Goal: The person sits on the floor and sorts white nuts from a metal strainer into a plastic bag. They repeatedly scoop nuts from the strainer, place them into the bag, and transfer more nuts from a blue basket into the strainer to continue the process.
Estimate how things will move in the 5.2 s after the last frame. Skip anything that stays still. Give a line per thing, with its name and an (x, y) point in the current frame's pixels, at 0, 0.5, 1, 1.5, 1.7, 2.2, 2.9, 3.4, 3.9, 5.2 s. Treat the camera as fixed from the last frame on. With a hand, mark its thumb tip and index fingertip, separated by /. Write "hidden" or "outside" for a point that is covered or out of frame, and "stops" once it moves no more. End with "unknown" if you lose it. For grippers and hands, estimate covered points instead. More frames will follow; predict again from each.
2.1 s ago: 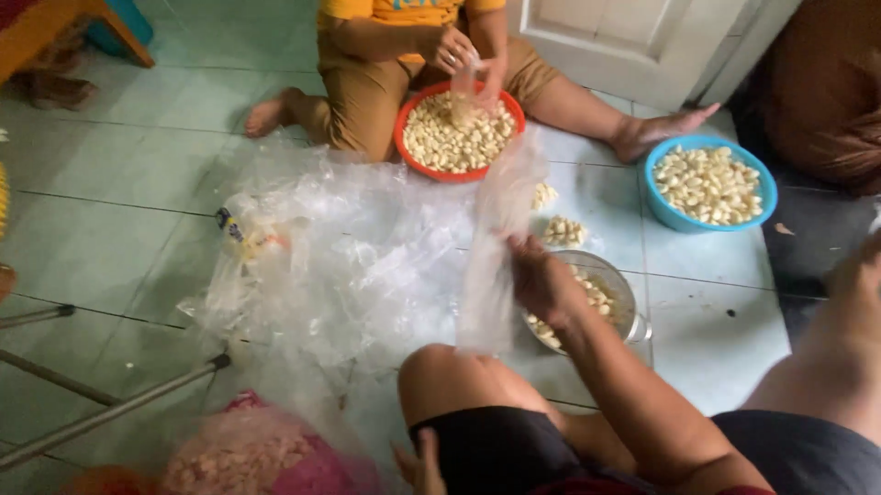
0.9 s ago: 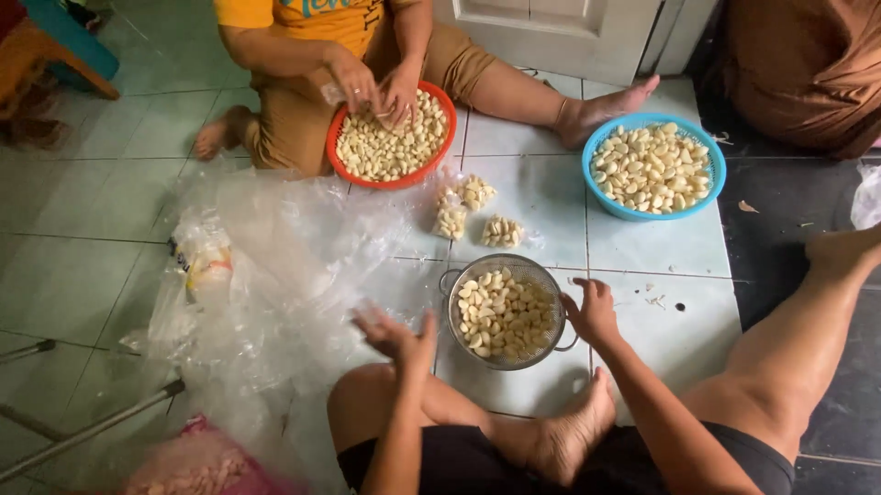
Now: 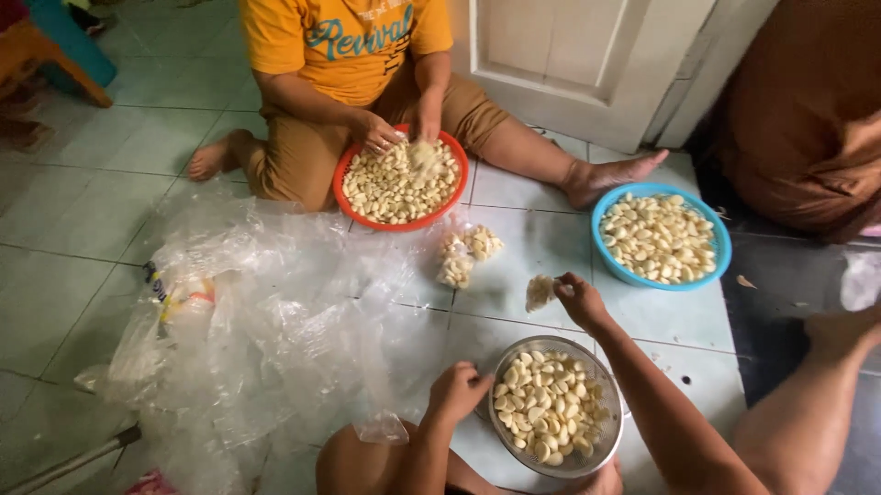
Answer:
small clear bag of white nuts: (541, 292) (546, 452) (551, 462) (556, 458) (553, 461) (545, 455) (554, 457) (553, 454) (577, 424) (631, 378)
left hand: (493, 374)/(475, 386) (533, 422)/(544, 415) (536, 435)/(540, 395) (545, 439)/(540, 405) (546, 439)/(549, 427) (542, 437)/(542, 427) (553, 471)/(558, 461) (541, 428)/(542, 427) (585, 409)/(597, 409) (506, 411)/(490, 371)
right hand: (556, 286)/(555, 287) (536, 420)/(533, 405) (549, 431)/(544, 417) (563, 420)/(559, 416) (566, 421)/(558, 404) (560, 427)/(559, 410) (554, 438)/(552, 415) (563, 442)/(565, 414) (596, 432)/(593, 415) (609, 377)/(662, 331)

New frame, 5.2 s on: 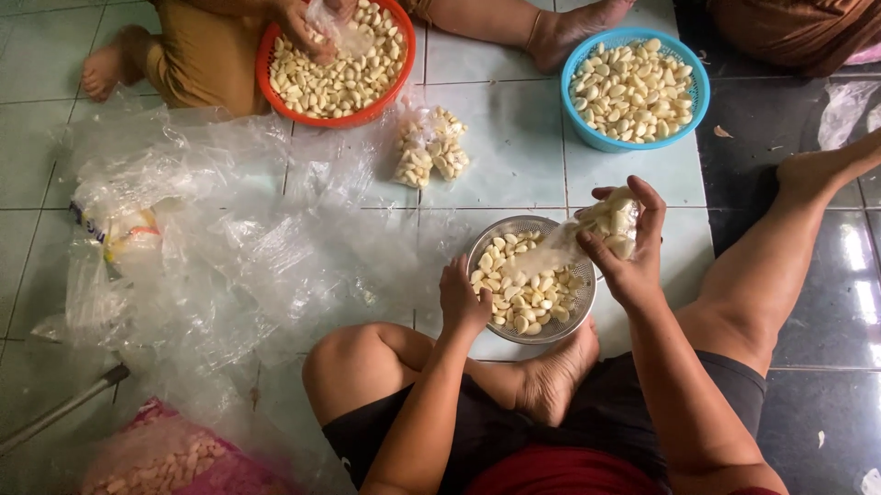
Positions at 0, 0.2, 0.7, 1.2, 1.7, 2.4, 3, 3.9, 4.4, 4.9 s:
small clear bag of white nuts: (602, 230) (600, 224) (596, 225) (563, 254) (576, 252) (324, 246) hidden hidden hidden hidden
small clear bag of white nuts: (450, 159) (450, 159) (450, 159) (450, 159) (450, 159) (450, 159) (450, 159) (457, 173) (515, 283) (526, 327)
left hand: (484, 291)/(465, 256) (483, 290)/(462, 257) (484, 292)/(461, 258) (485, 291)/(461, 257) (502, 296)/(471, 249) (336, 264)/(328, 284) (476, 258)/(457, 236) (424, 235)/(403, 229) (499, 273)/(500, 258) (511, 301)/(514, 297)
right hand: (580, 235)/(635, 178) (576, 230)/(633, 173) (566, 232)/(618, 171) (566, 227)/(576, 198) (622, 206)/(622, 207) (506, 287)/(509, 256) (504, 326)/(492, 287) (458, 188)/(478, 169) (502, 304)/(522, 252) (519, 315)/(524, 284)

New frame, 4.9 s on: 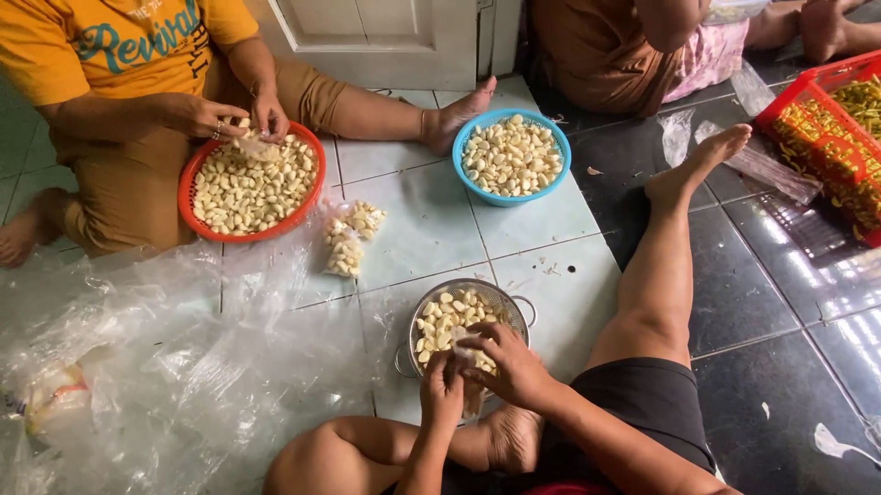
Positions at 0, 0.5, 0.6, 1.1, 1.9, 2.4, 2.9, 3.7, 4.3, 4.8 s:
small clear bag of white nuts: (472, 381) (476, 375) (474, 374) (474, 381) (467, 373) (474, 372) (510, 351) (484, 288) (494, 275) (495, 288)
left hand: (457, 361)/(459, 356) (467, 370)/(466, 370) (464, 367)/(465, 364) (464, 373)/(461, 367) (468, 364)/(459, 357) (454, 360)/(463, 354) (525, 431)/(537, 429) (467, 369)/(427, 332) (478, 373)/(430, 331) (477, 373)/(429, 333)
right hand: (464, 371)/(460, 342) (476, 360)/(478, 357) (476, 359)/(477, 361) (474, 359)/(471, 347) (465, 356)/(464, 360) (494, 350)/(488, 344) (522, 307)/(482, 325) (472, 307)/(503, 249) (488, 292)/(525, 235) (485, 301)/(512, 252)

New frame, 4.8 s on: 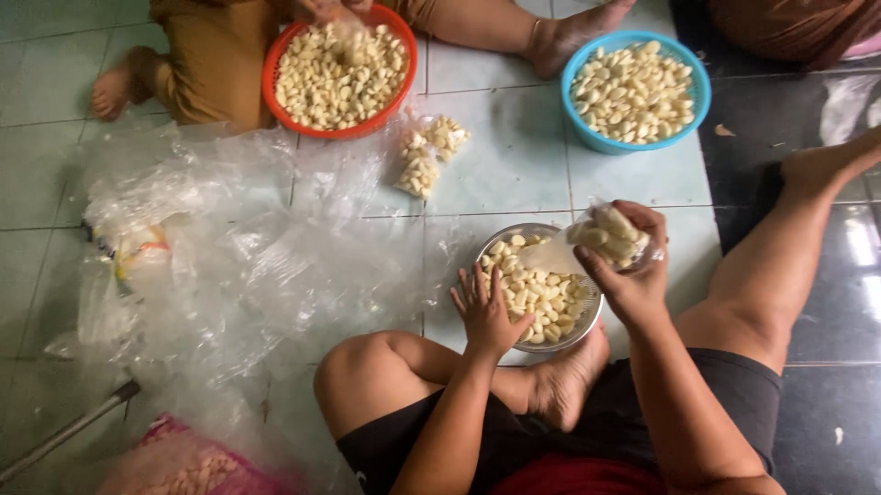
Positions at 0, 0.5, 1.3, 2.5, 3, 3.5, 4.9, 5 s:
small clear bag of white nuts: (607, 238) (602, 239) (600, 256) hidden hidden hidden hidden hidden
small clear bag of white nuts: (418, 175) (418, 175) (418, 175) (418, 175) (425, 175) (438, 190) (532, 307) (534, 316)
left hand: (535, 319)/(495, 268) (531, 317)/(494, 269) (539, 324)/(497, 266) (370, 219)/(375, 216) (437, 193)/(417, 180) (446, 203)/(424, 193) (516, 322)/(515, 299) (515, 327)/(519, 303)
right hand: (582, 249)/(630, 202) (584, 249)/(623, 207) (605, 231)/(609, 231) (501, 305)/(505, 275) (499, 312)/(500, 278) (492, 319)/(495, 286) (570, 274)/(580, 251) (578, 266)/(588, 247)

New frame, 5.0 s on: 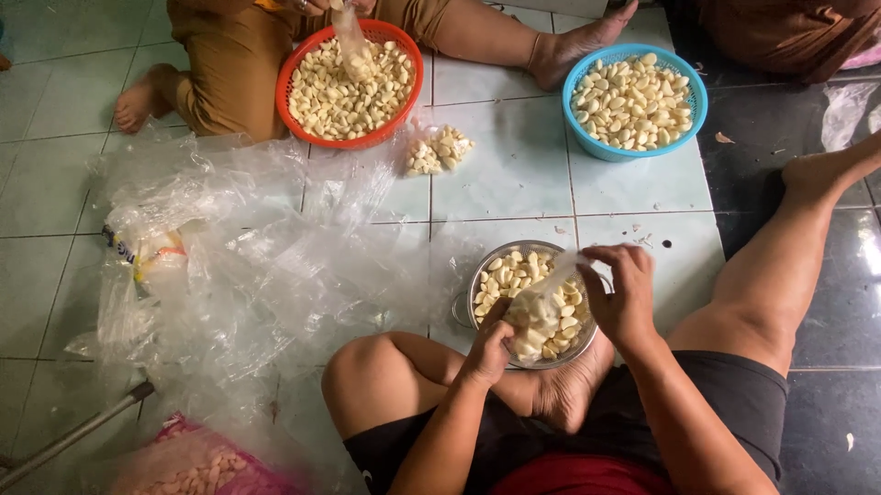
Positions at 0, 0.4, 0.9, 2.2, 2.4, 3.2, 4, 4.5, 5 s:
small clear bag of white nuts: (533, 316) (533, 300) (556, 287) (594, 251) (591, 246) (599, 246) (602, 256) stops
left hand: (515, 328)/(519, 306) (539, 324)/(522, 298) (529, 297)/(531, 296) (481, 290)/(465, 278) (482, 291)/(466, 278) (482, 288)/(468, 278) (487, 288)/(469, 280) (492, 285)/(484, 282) (495, 287)/(488, 278)
right hand: (576, 268)/(585, 250) (520, 334)/(539, 279) (592, 337)/(562, 276) (565, 283)/(582, 215) (558, 280)/(577, 210) (552, 273)/(586, 194) (584, 268)/(619, 207) (601, 254)/(622, 208) (621, 254)/(624, 205)

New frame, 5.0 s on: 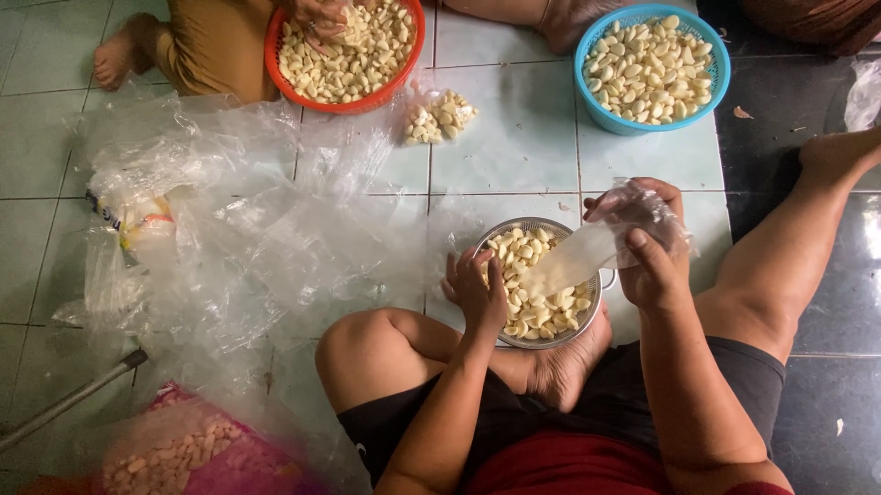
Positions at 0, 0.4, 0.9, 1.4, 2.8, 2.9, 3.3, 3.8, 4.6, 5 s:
metal strainer: (535, 282) (535, 282) (535, 282) (527, 259) (521, 128) stops
blue plastic basket: (651, 69) (651, 69) (651, 69) (651, 69) (651, 69) (651, 69) (660, 92) (657, 205) (561, 275) (562, 279)
small clear bag of white nuts: (617, 234) (529, 206) (352, 254) hidden hidden hidden hidden hidden hidden hidden
left hand: (497, 263)/(490, 253) (460, 257)/(470, 266) (338, 252)/(328, 250) (347, 245)/(318, 260) (346, 240)/(319, 249) (347, 240)/(321, 247) (351, 237)/(325, 243) (354, 237)/(332, 241) (368, 234)/(327, 238) (372, 234)/(335, 235)
right hand: (636, 234)/(641, 181) (552, 249)/(557, 203) (508, 296)/(496, 259) (576, 238)/(591, 223) (634, 137)/(672, 130) (631, 129)/(663, 113) (629, 166)/(645, 143) (645, 291)/(633, 264) (593, 272)/(587, 252) (512, 154)/(514, 122)

